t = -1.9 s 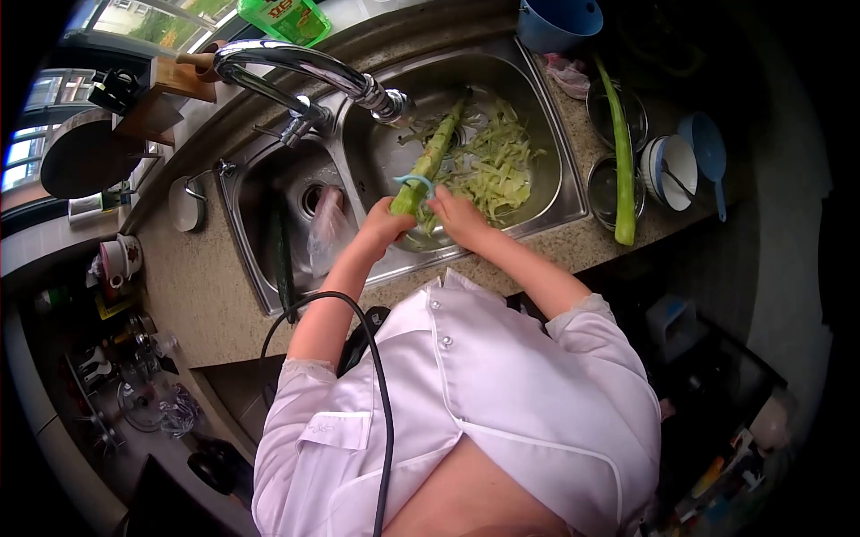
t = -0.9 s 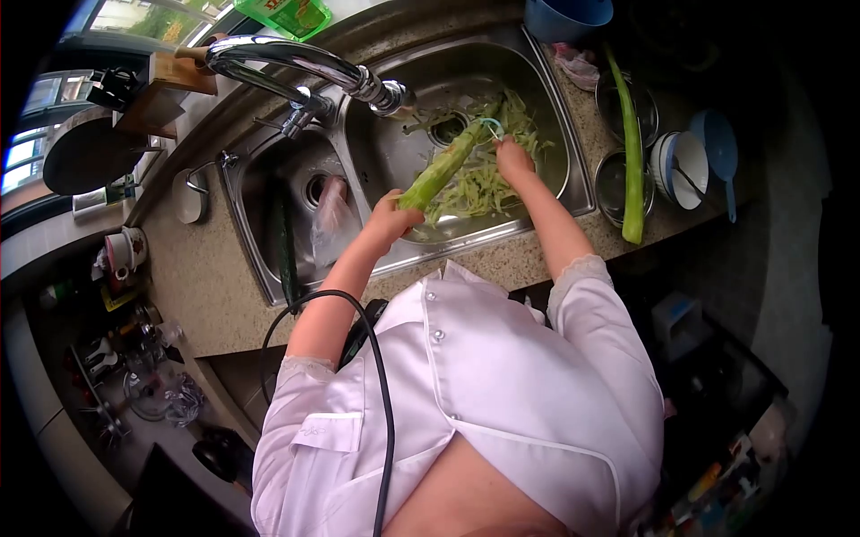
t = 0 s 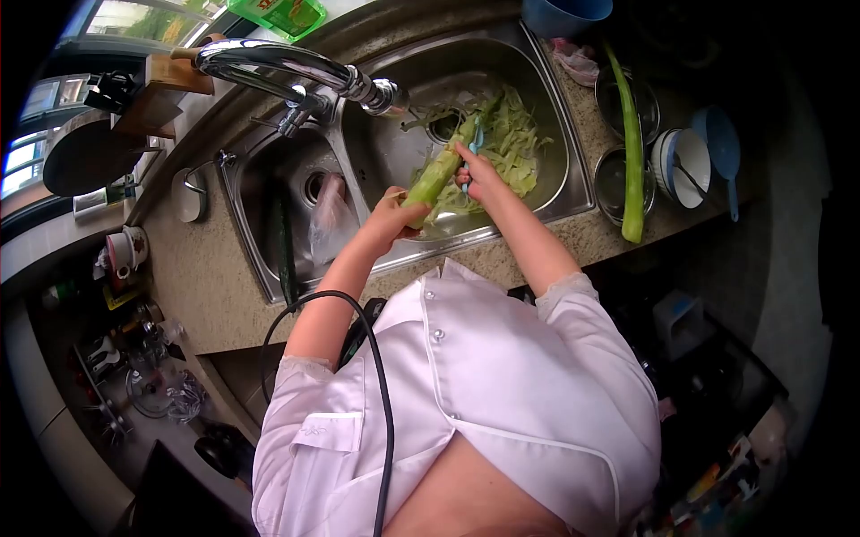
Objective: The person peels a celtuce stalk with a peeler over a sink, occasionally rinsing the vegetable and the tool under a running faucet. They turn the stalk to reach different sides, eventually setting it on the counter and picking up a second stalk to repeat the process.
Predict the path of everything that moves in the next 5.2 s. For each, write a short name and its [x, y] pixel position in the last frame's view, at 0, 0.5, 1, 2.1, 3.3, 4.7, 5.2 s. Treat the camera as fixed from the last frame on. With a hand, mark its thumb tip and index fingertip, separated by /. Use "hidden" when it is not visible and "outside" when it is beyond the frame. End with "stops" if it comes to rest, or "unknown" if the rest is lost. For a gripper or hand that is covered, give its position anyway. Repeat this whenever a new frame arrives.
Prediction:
thick green celtuce stalk: [442, 169] [446, 154] [443, 151] [448, 163] [439, 148] [446, 166] [438, 189]
light blue peeler: [477, 142] [436, 169] [490, 128] [478, 141] [431, 177] [488, 151] [491, 127]
left hand: [429, 211]/[418, 204] [429, 206]/[429, 199] [418, 201]/[415, 195] [435, 209]/[433, 201] [424, 199]/[425, 192] [422, 220]/[428, 209] [406, 233]/[421, 224]
right hand: [457, 144]/[459, 151] [445, 188]/[456, 186] [480, 139]/[485, 147] [459, 148]/[458, 156] [448, 184]/[457, 183] [485, 172]/[481, 186] [491, 142]/[500, 150]

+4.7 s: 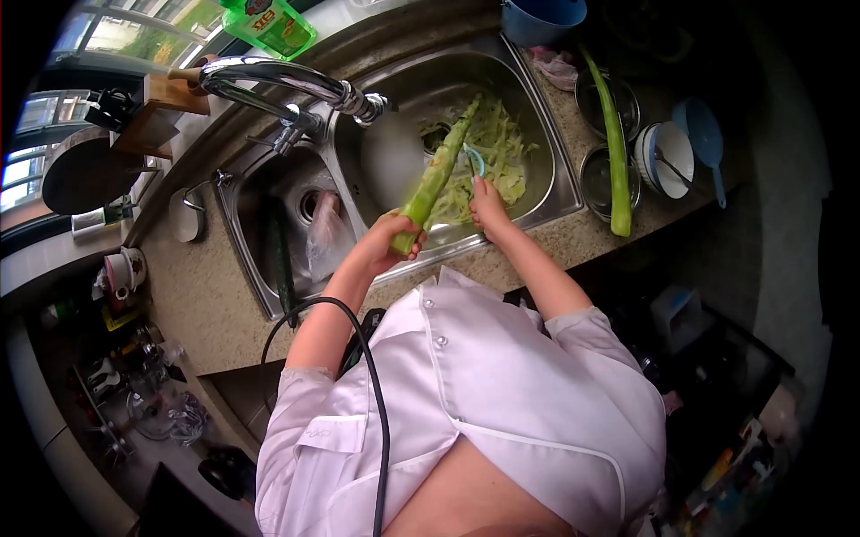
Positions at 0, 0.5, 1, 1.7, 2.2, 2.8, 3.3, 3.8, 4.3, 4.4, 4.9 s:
thick green celtuce stalk: [437, 175] [430, 196] [429, 191] [433, 196] [438, 182] [437, 189] [435, 193] [434, 190] [436, 183] [432, 196] [434, 191]
light blue peeler: [476, 160] [478, 137] [445, 157] [461, 160] [442, 173] [469, 158] [470, 160] [453, 167] [431, 194] [466, 164] [453, 168]
left hand: [416, 227]/[422, 217] [401, 240]/[415, 231] [411, 237]/[418, 224] [424, 239]/[424, 227] [426, 232]/[421, 219] [423, 233]/[421, 222] [419, 231]/[419, 226] stops
right hand: [474, 180]/[471, 194] [478, 151]/[488, 158] [455, 175]/[466, 177] [466, 178]/[478, 181] [454, 187]/[466, 188] [472, 172]/[484, 177] [473, 175]/[482, 177] [458, 186]/[468, 187] [441, 211]/[449, 208] [472, 176]/[480, 177] [461, 185]/[469, 187]

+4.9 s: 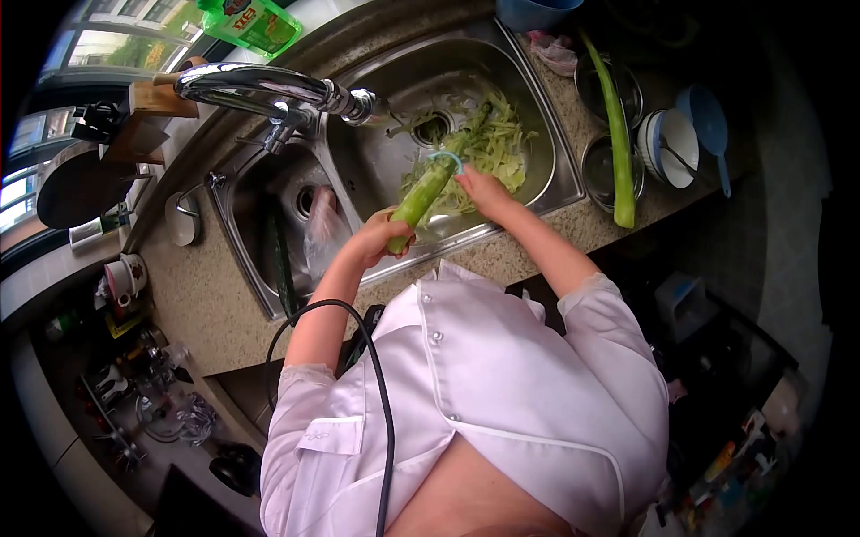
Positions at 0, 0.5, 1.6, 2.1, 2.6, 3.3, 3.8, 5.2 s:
thick green celtuce stalk: [430, 185] [437, 169] [438, 179] [434, 179] [440, 187] [433, 174] [429, 176] [423, 161]
light blue peeler: [450, 160] [422, 199] [472, 152] [446, 161] [473, 144] [429, 181] [447, 158] [415, 185]
left hand: [410, 230]/[415, 220] [418, 224]/[409, 214] [419, 235]/[404, 213] [427, 224]/[424, 217] [430, 229]/[427, 221] [416, 218]/[417, 209] [411, 213]/[414, 211] [402, 217]/[403, 210]
right hand: [458, 178]/[467, 179] [436, 214]/[444, 208] [451, 155]/[457, 162] [451, 182]/[458, 184] [477, 166]/[486, 169] [437, 202]/[447, 200] [452, 180]/[461, 181] [431, 196]/[439, 193]

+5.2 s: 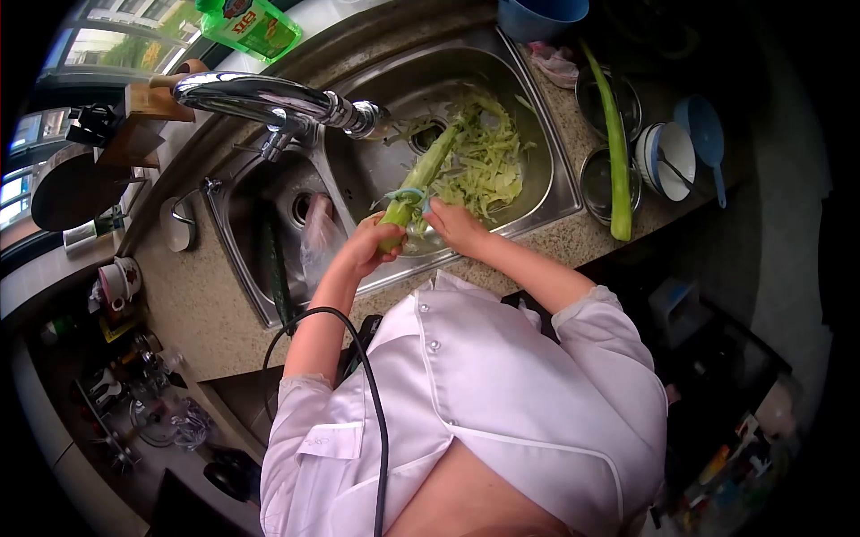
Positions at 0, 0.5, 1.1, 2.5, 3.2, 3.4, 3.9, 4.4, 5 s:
thick green celtuce stalk: [423, 173] [424, 179] [421, 187] [432, 183] [435, 181] [430, 196] [428, 194] [423, 192] [423, 185]
light blue peeler: [414, 196] [423, 189] [452, 158] [413, 207] [413, 199] [483, 151] [491, 155] [487, 146] [488, 141]
right hand: [429, 208]/[438, 204] [436, 197]/[445, 194] [457, 179]/[466, 181] [420, 232]/[431, 222] [429, 217]/[441, 213] [479, 170]/[489, 174] [483, 168]/[491, 172] [483, 160]/[492, 164] [479, 152]/[487, 158]

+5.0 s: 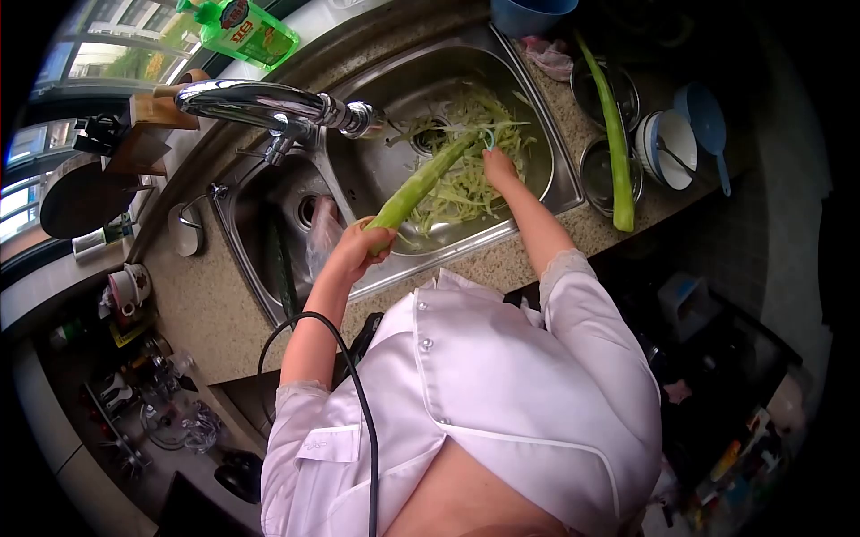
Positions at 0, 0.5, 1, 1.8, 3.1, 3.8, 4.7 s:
thick green celtuce stalk: [422, 183] [420, 184] [426, 184] [430, 182] [430, 175] [429, 177] [433, 159]
light blue peeler: [488, 138] [439, 164] [435, 165] [457, 146] [457, 148] [474, 139] [420, 173]
left hand: [392, 234]/[392, 226] [399, 236]/[391, 221] [398, 234]/[389, 218] [419, 238]/[416, 225] [417, 231]/[414, 215] [409, 235]/[408, 218] [404, 227]/[403, 212]
right hand: [479, 149]/[488, 155] [447, 186]/[459, 185] [443, 189]/[454, 189] [453, 164]/[457, 173] [463, 169]/[473, 170] [475, 156]/[484, 161] [428, 192]/[443, 188]

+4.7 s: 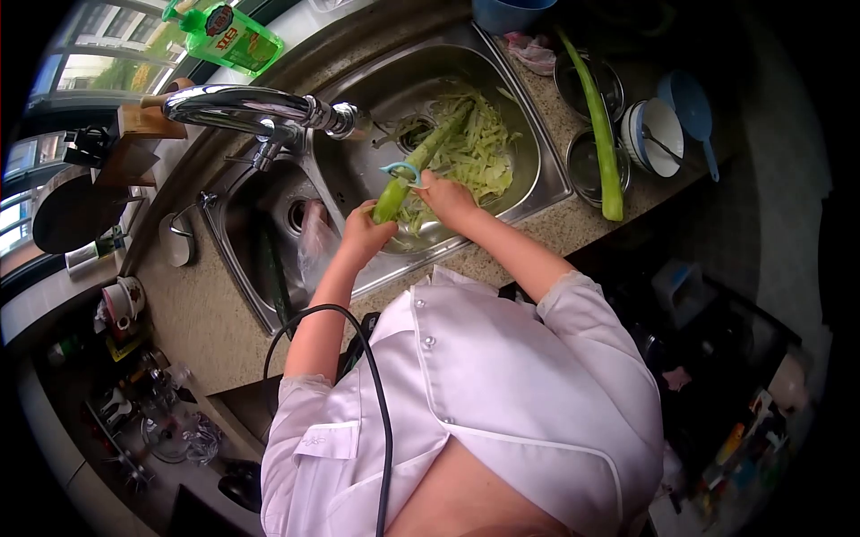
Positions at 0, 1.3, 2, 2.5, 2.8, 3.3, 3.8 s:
thick green celtuce stalk: [419, 157] [424, 178] [424, 163] [416, 170] [414, 174] stops
light blue peeler: [407, 172] [474, 137] [415, 189] [409, 187] [468, 133] [463, 135] [457, 131]
left hand: [394, 226]/[392, 212] [401, 234]/[399, 217] [392, 218]/[395, 213] [385, 213]/[390, 210] [381, 213]/[391, 213] [376, 218]/[395, 217] [382, 229]/[385, 218]
right hand: [416, 191]/[430, 186] [472, 154]/[481, 157] [424, 195]/[431, 190] [415, 206]/[426, 204] [464, 149]/[472, 156] stops

